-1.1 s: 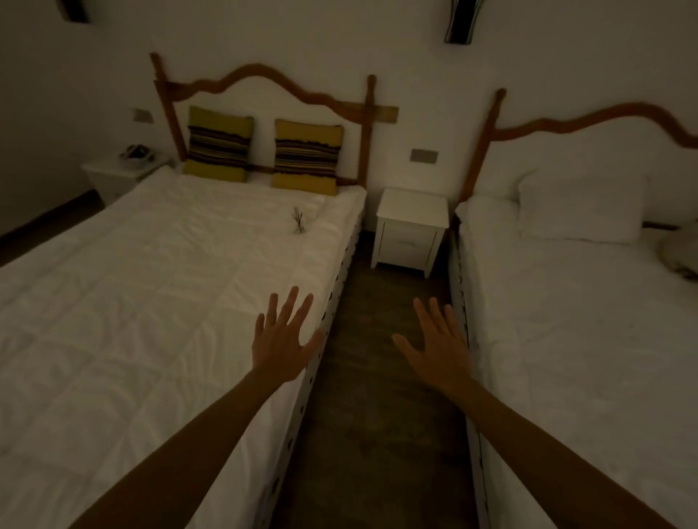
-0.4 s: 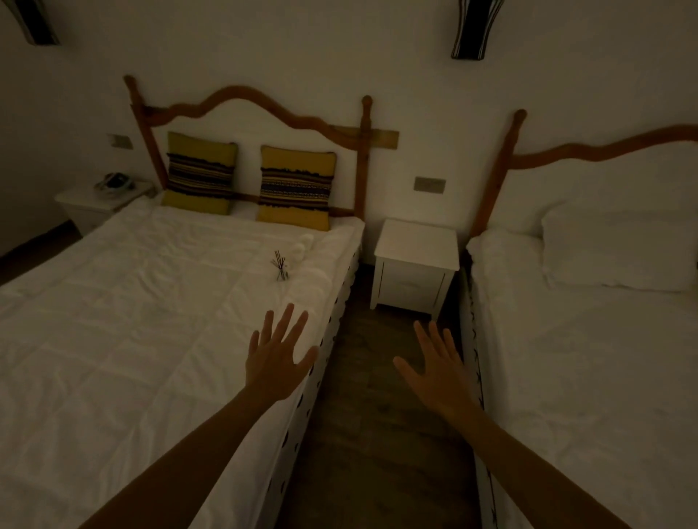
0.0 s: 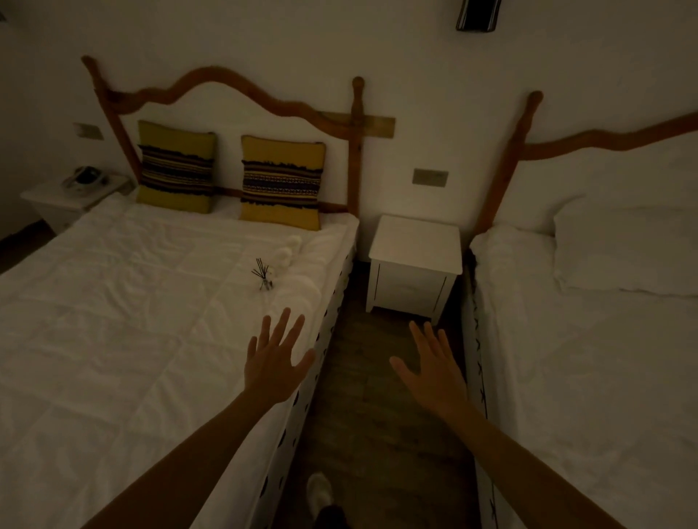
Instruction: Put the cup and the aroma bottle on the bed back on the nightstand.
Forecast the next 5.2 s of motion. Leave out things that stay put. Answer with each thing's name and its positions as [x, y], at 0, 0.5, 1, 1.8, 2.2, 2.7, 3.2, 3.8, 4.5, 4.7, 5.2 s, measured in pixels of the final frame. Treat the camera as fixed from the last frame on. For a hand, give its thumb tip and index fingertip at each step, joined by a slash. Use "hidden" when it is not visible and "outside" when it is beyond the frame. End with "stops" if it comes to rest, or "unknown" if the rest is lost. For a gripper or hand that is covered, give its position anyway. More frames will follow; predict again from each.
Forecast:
white cup: [284, 256] [284, 256] [284, 256] [284, 256] [284, 256] [291, 254] [351, 222] [388, 221] stops
white cup: [293, 242] [293, 242] [293, 242] [293, 242] [293, 242] [304, 234] [370, 213] [406, 213] [409, 216] [407, 210] [407, 210]
left hand: [313, 349]/[299, 315] [323, 263]/[313, 243] [316, 243]/[308, 223] [295, 236]/[275, 229] [297, 248]/[274, 247] [302, 254]/[291, 244] [353, 223]/[355, 211] [385, 221]/[392, 210] [387, 221]/[394, 204] [379, 217]/[383, 200] [322, 215]/[317, 196]
right hand: [392, 356]/[415, 320] [372, 259]/[385, 236] [360, 233]/[363, 216] [309, 228]/[301, 220] [302, 244]/[284, 236] [301, 237]/[303, 230] [361, 206]/[374, 217] [397, 210]/[406, 213] [402, 209]/[414, 216] [406, 200]/[415, 205] [356, 190]/[360, 194]

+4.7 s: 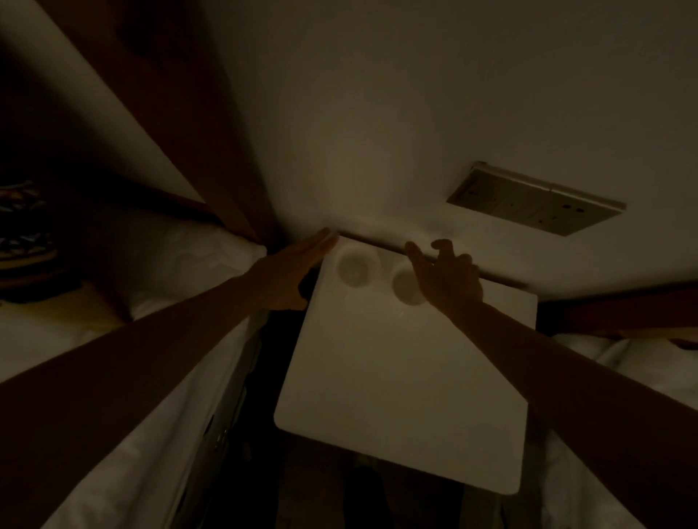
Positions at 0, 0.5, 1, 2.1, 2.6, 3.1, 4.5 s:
aroma bottle with black reeds: outside outside outside outside outside [291, 357] [461, 304]
small white remote control: outside outside outside outside [100, 342] [396, 309] [511, 317]
left hand: [311, 305]/[330, 232] [45, 394]/[11, 294] outside outside outside [291, 373]/[288, 326] [453, 316]/[458, 283]
right hand: [409, 245]/[436, 246] [191, 274]/[228, 251] outside outside [81, 353]/[84, 342] [405, 314]/[405, 294] [523, 317]/[519, 302]

